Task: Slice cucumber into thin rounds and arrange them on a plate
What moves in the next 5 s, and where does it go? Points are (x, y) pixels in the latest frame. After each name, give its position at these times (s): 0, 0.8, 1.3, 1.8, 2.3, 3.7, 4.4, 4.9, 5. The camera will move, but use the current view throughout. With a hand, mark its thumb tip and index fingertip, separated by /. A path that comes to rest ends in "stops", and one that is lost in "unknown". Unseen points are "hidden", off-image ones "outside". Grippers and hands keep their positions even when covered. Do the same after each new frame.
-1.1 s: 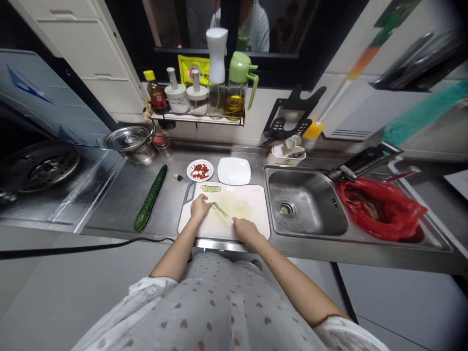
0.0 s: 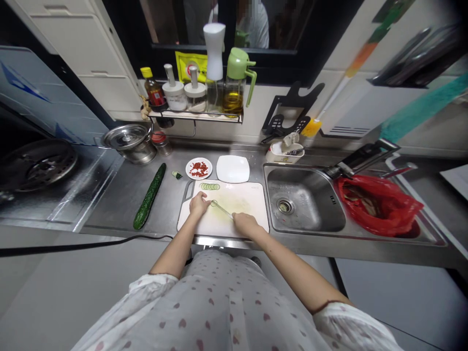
kitchen knife: (224, 210) (224, 210) (230, 214) (245, 207) (244, 206) (245, 206) (245, 206) (243, 207) (239, 208)
thin cucumber slice: (213, 203) (213, 203) (213, 203) (213, 202) (204, 197) hidden hidden (199, 193) (199, 193)
thin cucumber slice: hidden hidden hidden hidden hidden (217, 187) (216, 194) (212, 205) (212, 206)
left hand: (210, 201)/(206, 198) (210, 201)/(206, 198) (210, 201)/(207, 198) (214, 201)/(213, 201) (204, 195)/(203, 194) (217, 186)/(218, 183) (215, 194)/(214, 192) (210, 205)/(209, 204) (208, 204)/(207, 203)
right hand: (239, 221)/(235, 220) (238, 221)/(234, 220) (245, 225)/(241, 225) (251, 220)/(252, 223) (250, 218)/(251, 221) (250, 218)/(251, 221) (251, 217)/(251, 220) (249, 218)/(250, 221) (245, 220)/(246, 223)

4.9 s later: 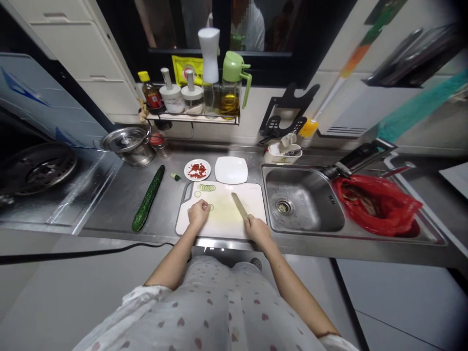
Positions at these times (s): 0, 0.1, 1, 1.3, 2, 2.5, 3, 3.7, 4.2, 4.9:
kitchen knife: (241, 208) (237, 209) (223, 221) (221, 217) (220, 215) (219, 213) (220, 214) (239, 208) stops
thin cucumber slice: (210, 207) (210, 207) (210, 207) (210, 207) (210, 207) (210, 207) (210, 207) (211, 206) (208, 203) (198, 195)
left hand: (208, 206)/(207, 206) (207, 205)/(205, 204) (205, 205)/(204, 204) (206, 205)/(203, 204) (206, 205)/(203, 204) (206, 205)/(204, 204) (206, 205)/(203, 204) (207, 206)/(207, 205) (206, 201)/(206, 199) (193, 196)/(195, 195)
right hand: (247, 219)/(248, 222) (243, 221)/(244, 224) (235, 232)/(233, 232) (234, 229)/(232, 229) (233, 229)/(229, 227) (233, 222)/(230, 221) (235, 224)/(231, 223) (246, 222)/(248, 220) (249, 218)/(250, 219) (249, 218)/(250, 219)

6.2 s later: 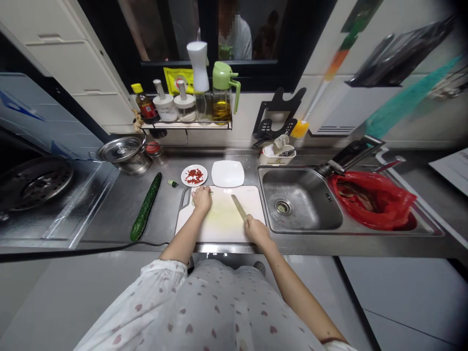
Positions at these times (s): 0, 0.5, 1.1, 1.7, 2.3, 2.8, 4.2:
kitchen knife: (241, 209) (239, 208) (227, 221) (224, 222) (220, 218) (220, 217) (225, 214)
thin cucumber slice: (210, 192) (214, 206) (211, 209) stops
left hand: (208, 193)/(210, 191) (212, 205)/(211, 203) (206, 208)/(206, 205) stops
right hand: (247, 221)/(247, 221) (247, 222)/(247, 222) (237, 232)/(238, 232) (236, 234)/(234, 234) (233, 232)/(230, 230) (232, 231)/(228, 228) (236, 223)/(237, 222)

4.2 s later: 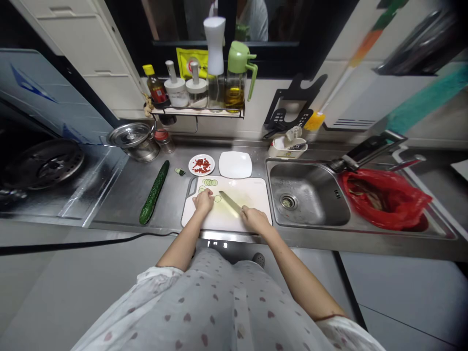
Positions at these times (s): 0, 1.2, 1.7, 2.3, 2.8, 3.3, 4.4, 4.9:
kitchen knife: (232, 204) (249, 199) (249, 198) (248, 198) (248, 198) (249, 198) (248, 199) (235, 212)
thin cucumber slice: (218, 199) (218, 198) (204, 195) (202, 195) hidden hidden hidden (200, 195)
thin cucumber slice: hidden hidden hidden hidden hidden (215, 183) (219, 201) (219, 202)
left hand: (212, 197)/(212, 194) (214, 197)/(215, 198) (201, 195)/(202, 195) (197, 194)/(199, 193) (202, 191)/(202, 189) (214, 184)/(214, 180) (217, 195)/(221, 195) (215, 201)/(216, 199)
right hand: (243, 213)/(244, 212) (255, 210)/(255, 210) (254, 210)/(255, 210) (254, 210)/(254, 210) (254, 210)/(254, 210) (254, 211)/(254, 210) (255, 211)/(254, 210) (245, 225)/(245, 224)

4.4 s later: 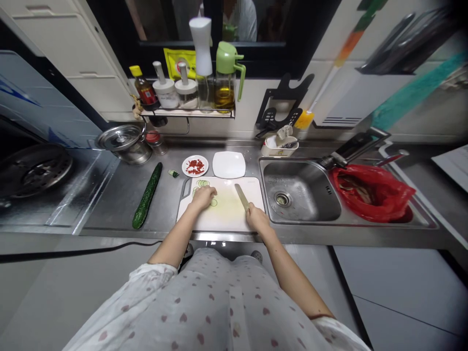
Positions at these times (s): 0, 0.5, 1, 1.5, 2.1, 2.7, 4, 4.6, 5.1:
kitchen knife: (242, 198) (229, 212) (226, 214) (224, 213) (222, 211) (222, 209) (225, 208) (237, 210) (243, 205)
right hand: (249, 210)/(249, 209) (240, 224)/(240, 224) (237, 227)/(236, 226) (237, 229)/(233, 225) (235, 226)/(231, 223) (236, 224)/(232, 220) (242, 215)/(237, 214) (248, 222)/(249, 222) (250, 218)/(251, 218)

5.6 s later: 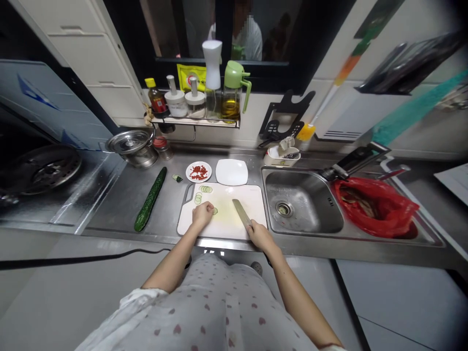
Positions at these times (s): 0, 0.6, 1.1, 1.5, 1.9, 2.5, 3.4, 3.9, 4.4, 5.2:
kitchen knife: (242, 214) (242, 213) (242, 213) (242, 213) (242, 212) (242, 212) (229, 217) (228, 215) (225, 212) (224, 208)
thin cucumber slice: (214, 211) (200, 205) (198, 203) (199, 202) hidden hidden hidden hidden hidden hidden
thin cucumber slice: hidden hidden hidden hidden (209, 190) (210, 191) (216, 204) stops
left hand: (212, 209)/(213, 208) (196, 204)/(197, 203) (194, 203)/(195, 201) (196, 200)/(197, 198) (206, 193)/(206, 188) (205, 191)/(208, 189) (212, 200)/(214, 198) stops
right hand: (249, 226)/(249, 227) (249, 225)/(249, 227) (249, 226)/(249, 226) (249, 226)/(249, 226) (249, 225)/(249, 226) (249, 225)/(248, 225) (239, 228)/(238, 228) (239, 228)/(236, 226) (238, 226)/(233, 224) (238, 220)/(234, 219)

